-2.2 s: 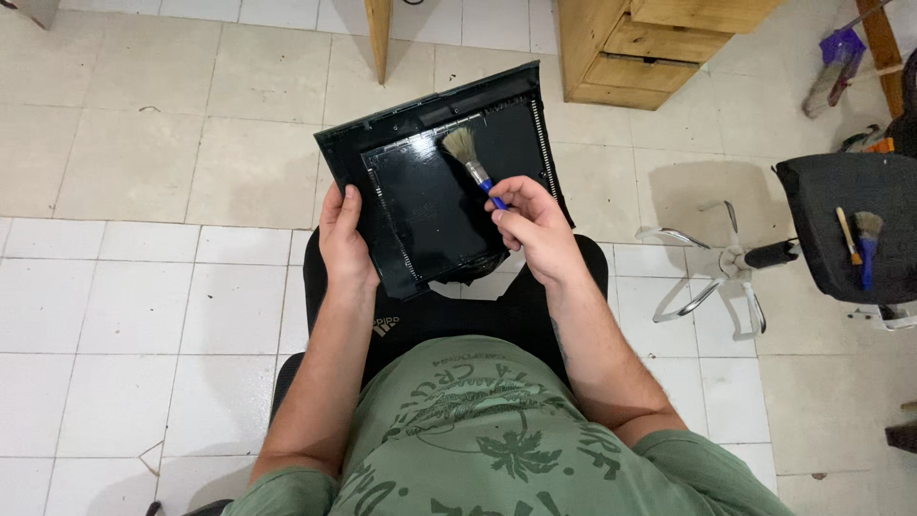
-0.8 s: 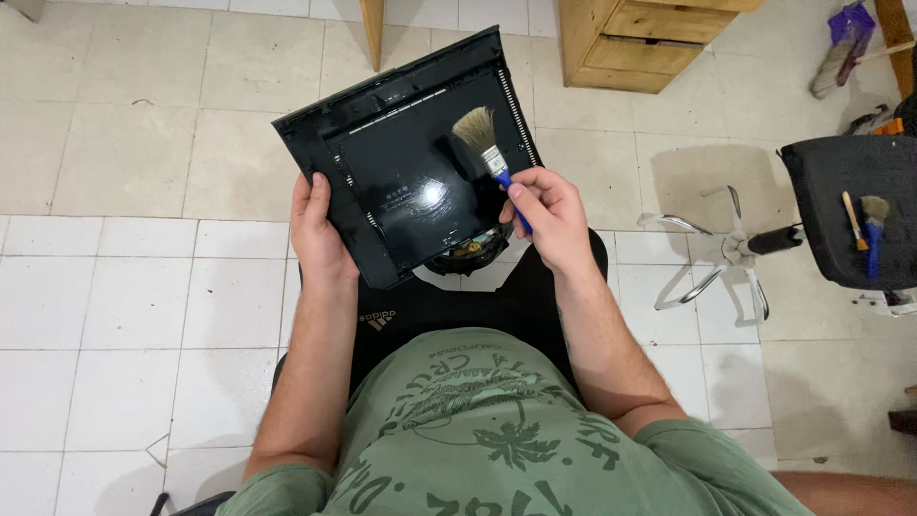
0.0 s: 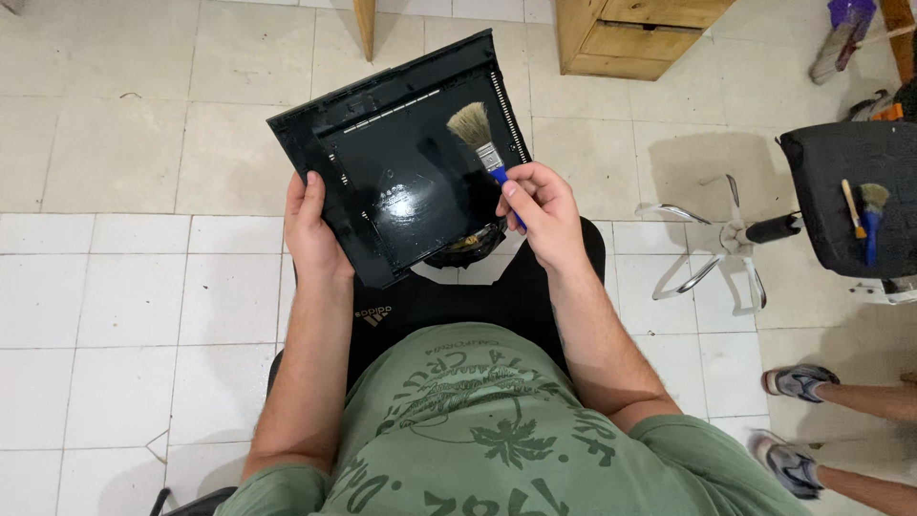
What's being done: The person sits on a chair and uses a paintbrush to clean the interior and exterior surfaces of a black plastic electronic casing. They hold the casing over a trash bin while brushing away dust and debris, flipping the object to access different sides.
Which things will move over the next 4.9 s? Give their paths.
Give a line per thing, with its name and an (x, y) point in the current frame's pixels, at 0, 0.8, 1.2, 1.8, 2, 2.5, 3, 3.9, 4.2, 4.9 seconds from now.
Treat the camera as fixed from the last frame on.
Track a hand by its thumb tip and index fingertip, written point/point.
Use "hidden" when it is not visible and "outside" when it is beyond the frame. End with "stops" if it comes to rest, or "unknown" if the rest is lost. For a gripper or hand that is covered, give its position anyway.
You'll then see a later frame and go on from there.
black plastic electronic casing: (404, 161) (440, 161) (433, 147) (441, 160) (438, 150) (433, 151) (409, 127) (375, 112) (393, 127) (410, 129)
blue-handled paintbrush: (494, 166) (427, 173) (440, 180) (435, 165) (418, 176) (431, 172) (424, 213) (513, 129) (471, 176) (458, 211)
left hand: (314, 172)/(314, 160) (347, 163)/(348, 151) (330, 151)/(330, 143) (353, 164)/(362, 150) (330, 163)/(344, 144) (337, 174)/(356, 161) (309, 144)/(325, 125) (267, 156)/(270, 135) (300, 154)/(304, 138) (305, 159)/(308, 145)
right hand: (508, 184)/(506, 179) (416, 175)/(399, 160) (422, 173)/(401, 172) (402, 166)/(380, 164) (399, 176)/(386, 173) (401, 178)/(387, 181) (417, 216)/(405, 227) (503, 120)/(499, 127) (455, 175)/(454, 182) (438, 214)/(432, 214)

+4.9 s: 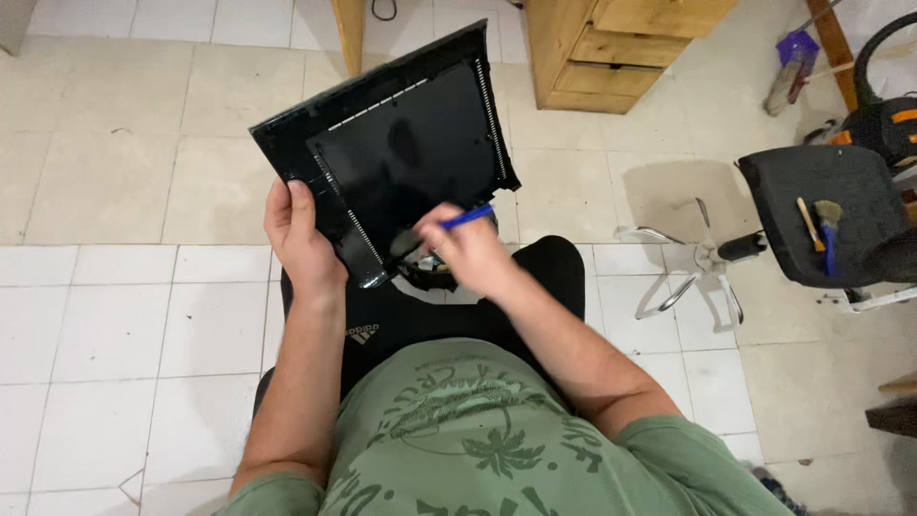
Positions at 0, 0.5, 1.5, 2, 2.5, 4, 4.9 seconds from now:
black plastic electronic casing: (394, 151) (395, 148) (412, 170) (407, 178) (429, 179) (409, 176) (391, 171)
blue-handled paintbrush: (441, 226) (415, 217) (442, 177) (468, 152) (490, 170) (503, 147) (489, 208)
left hand: (295, 178)/(298, 166) (293, 173)/(299, 162) (322, 182)/(317, 166) (325, 188)/(321, 169) (348, 183)/(342, 158) (329, 182)/(313, 155) (315, 184)/(303, 164)
right hand: (422, 229)/(416, 229) (389, 215)/(380, 212) (425, 182)/(413, 183) (454, 151)/(446, 156) (466, 161)/(442, 169) (490, 139)/(481, 129) (472, 207)/(460, 199)

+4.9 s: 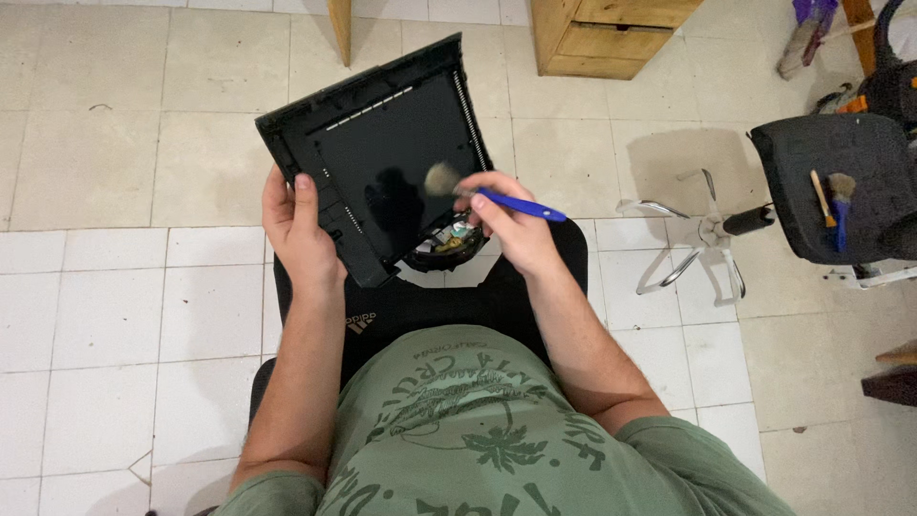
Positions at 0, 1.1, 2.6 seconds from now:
black plastic electronic casing: (384, 158) (387, 200) (420, 212)
left hand: (303, 174)/(289, 152) (309, 188)/(305, 178) (367, 220)/(375, 216)
right hand: (472, 196)/(459, 186) (483, 194)/(483, 204) (501, 191)/(486, 203)

